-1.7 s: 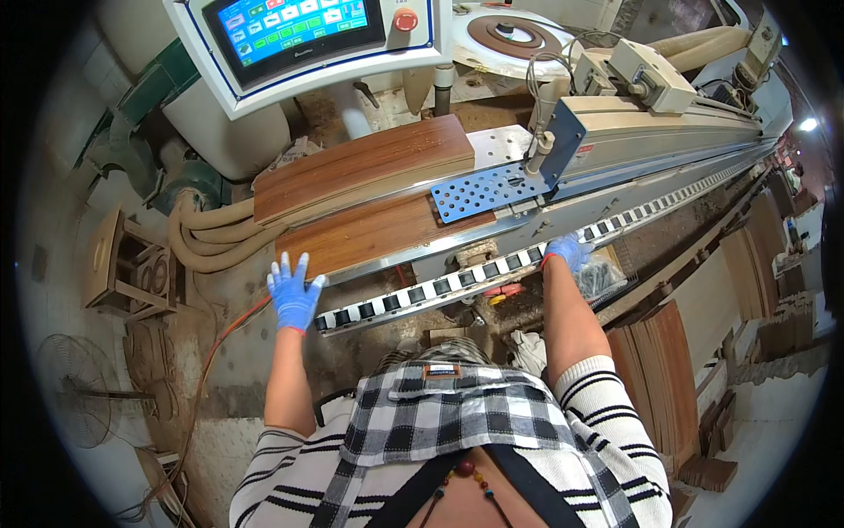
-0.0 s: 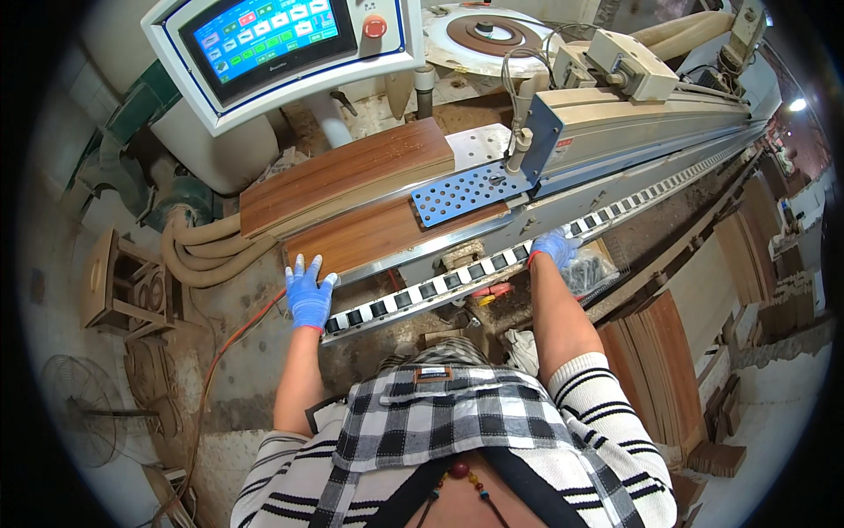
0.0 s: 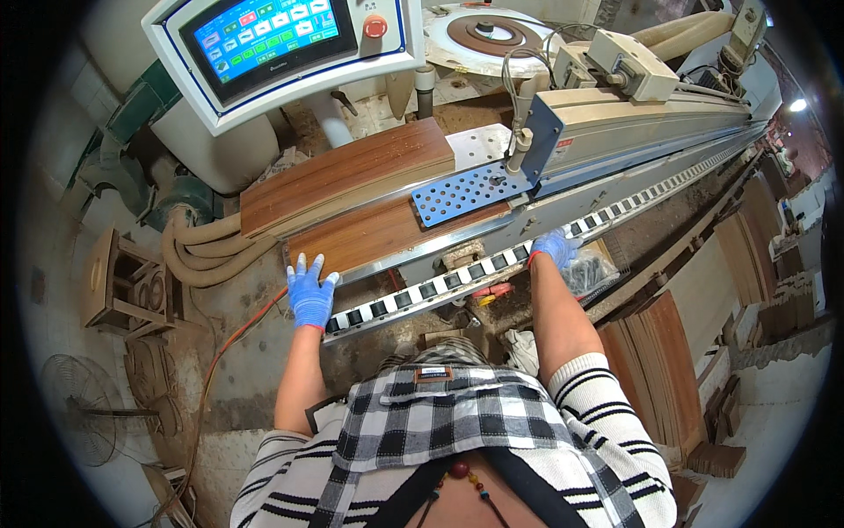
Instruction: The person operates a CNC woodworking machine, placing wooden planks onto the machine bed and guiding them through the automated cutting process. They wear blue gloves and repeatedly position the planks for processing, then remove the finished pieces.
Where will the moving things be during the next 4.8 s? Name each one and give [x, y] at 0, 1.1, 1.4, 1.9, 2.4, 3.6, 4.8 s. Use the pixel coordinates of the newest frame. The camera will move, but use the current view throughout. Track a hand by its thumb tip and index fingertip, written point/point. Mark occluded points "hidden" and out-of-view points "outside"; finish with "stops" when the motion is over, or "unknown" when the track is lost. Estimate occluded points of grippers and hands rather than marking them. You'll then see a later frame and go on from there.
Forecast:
brown wooden plank: [396, 230] [479, 211] [479, 211] hidden hidden hidden hidden
brown wooden plank: [346, 172] [346, 169] [346, 176] [315, 236] [354, 262] [374, 237] [387, 232]
left hand: [334, 277]/[318, 257] [348, 201]/[326, 164] [341, 208]/[328, 174] [282, 271]/[285, 242] [344, 293]/[340, 263] [310, 288]/[291, 266] [329, 280]/[310, 257]

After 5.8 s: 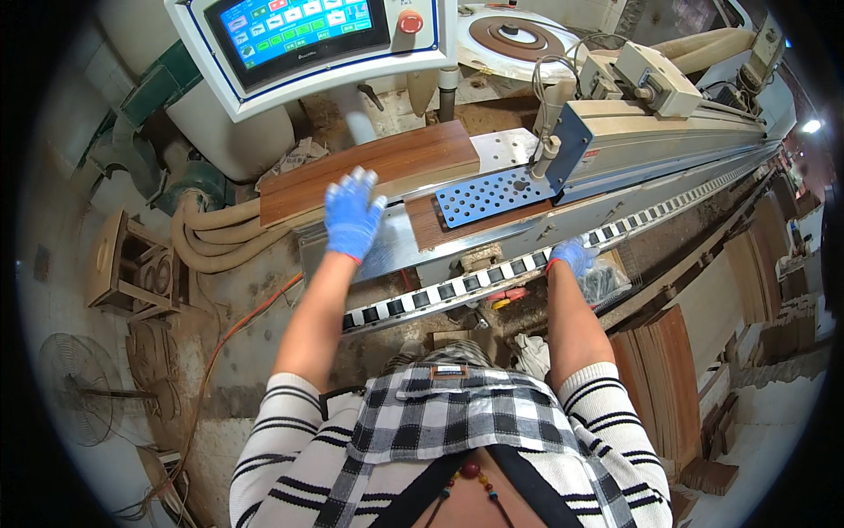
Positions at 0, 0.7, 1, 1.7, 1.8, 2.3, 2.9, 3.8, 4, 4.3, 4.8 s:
brown wooden plank: [369, 165] [363, 179] [332, 229] [394, 246] [395, 237] [395, 233] [397, 234] [407, 232] [423, 229] [444, 231] [481, 223]
left hand: [384, 203]/[370, 175] [338, 210]/[340, 182] [295, 264]/[300, 236] [384, 275]/[380, 247] [387, 263]/[382, 237] [333, 278]/[316, 254] [320, 282]/[304, 260] [336, 276]/[319, 255] [352, 271]/[336, 249] [388, 260]/[373, 238] [413, 234]/[407, 211]

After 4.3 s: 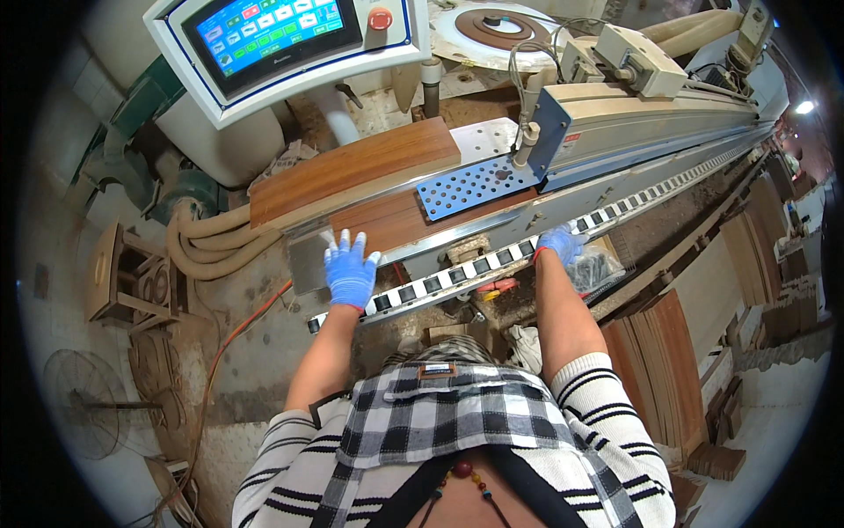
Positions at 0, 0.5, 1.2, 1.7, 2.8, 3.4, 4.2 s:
brown wooden plank: [430, 224] [467, 214] [467, 214] hidden hidden hidden hidden
brown wooden plank: [355, 166] [355, 166] [353, 178] [312, 249] [381, 227] stops
left hand: [376, 255]/[360, 234] [399, 229]/[392, 206] [339, 212]/[331, 186] [277, 287]/[279, 262] [341, 271]/[326, 247] [314, 281]/[300, 259] [320, 276]/[307, 256]

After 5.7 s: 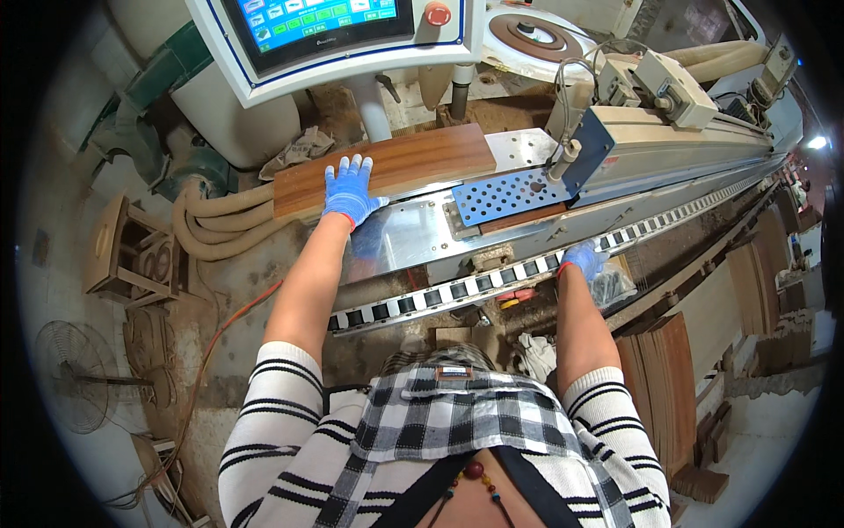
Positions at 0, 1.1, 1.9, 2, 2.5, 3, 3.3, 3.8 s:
brown wooden plank: [384, 162] [369, 265] [412, 225] [409, 225] [410, 225] [410, 228] [422, 227] [442, 225]
left hand: [384, 200]/[366, 158] [343, 293]/[351, 265] [372, 264]/[357, 234] [350, 270]/[333, 243] [333, 275]/[321, 251] [333, 274]/[321, 251] unknown

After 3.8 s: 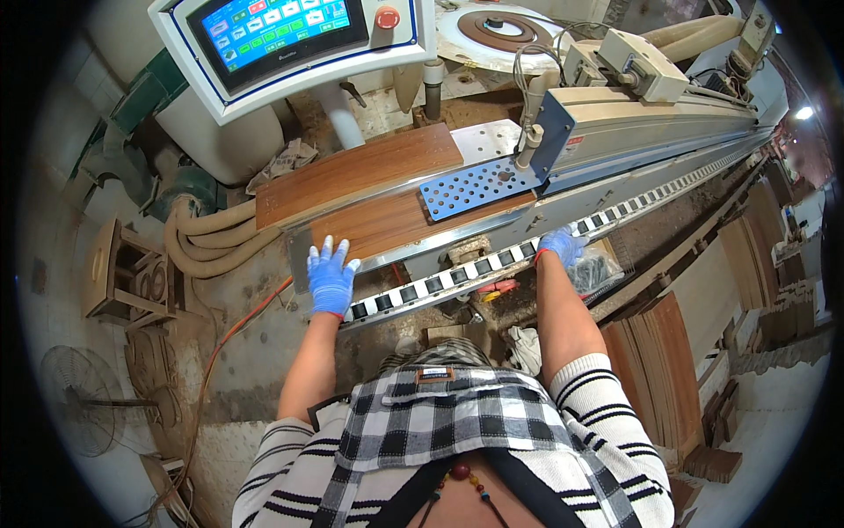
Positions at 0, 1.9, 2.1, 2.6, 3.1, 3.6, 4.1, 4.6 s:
brown wooden plank: [359, 173] [342, 264] [378, 245] [378, 229] [384, 226] [386, 229] [393, 227] [408, 224]
left hand: [355, 263]/[344, 242] [327, 290]/[325, 263] [381, 271]/[375, 240] [366, 263]/[351, 233] [313, 280]/[301, 259] [311, 279]/[300, 258] [321, 275]/[308, 255] [339, 268]/[327, 248]

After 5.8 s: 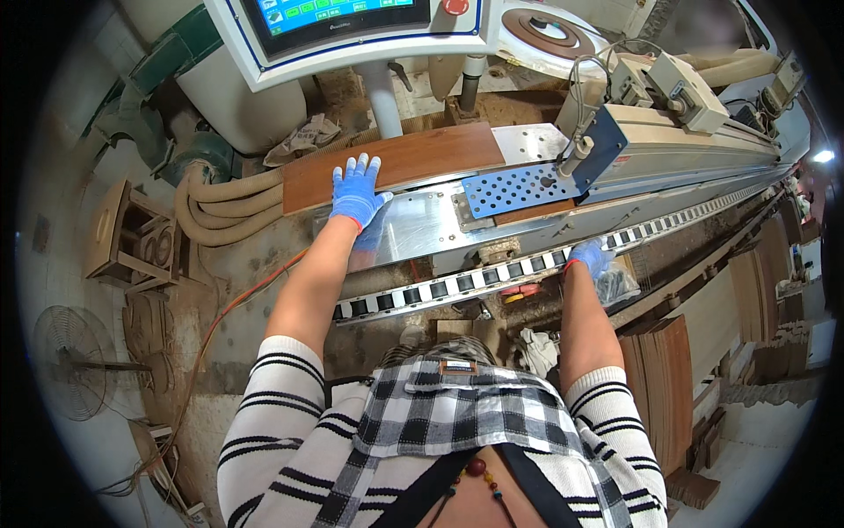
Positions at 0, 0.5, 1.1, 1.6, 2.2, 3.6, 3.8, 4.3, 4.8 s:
brown wooden plank: [393, 161] [356, 212] [408, 225] [416, 214] [415, 216] [429, 212] [442, 213] [474, 216] [515, 209]
left hand: [387, 196]/[374, 158] [324, 242]/[327, 215] [394, 260]/[393, 229] [374, 255]/[362, 224] [335, 263]/[324, 240] [354, 259]/[343, 236] unknown
right hand: [602, 238]/[609, 254] [600, 235]/[604, 253] [600, 235]/[605, 252] [599, 234]/[607, 254] [599, 236]/[607, 254] [598, 237]/[608, 254] [598, 237]/[608, 254] [600, 240]/[606, 254] [613, 391]/[616, 386]

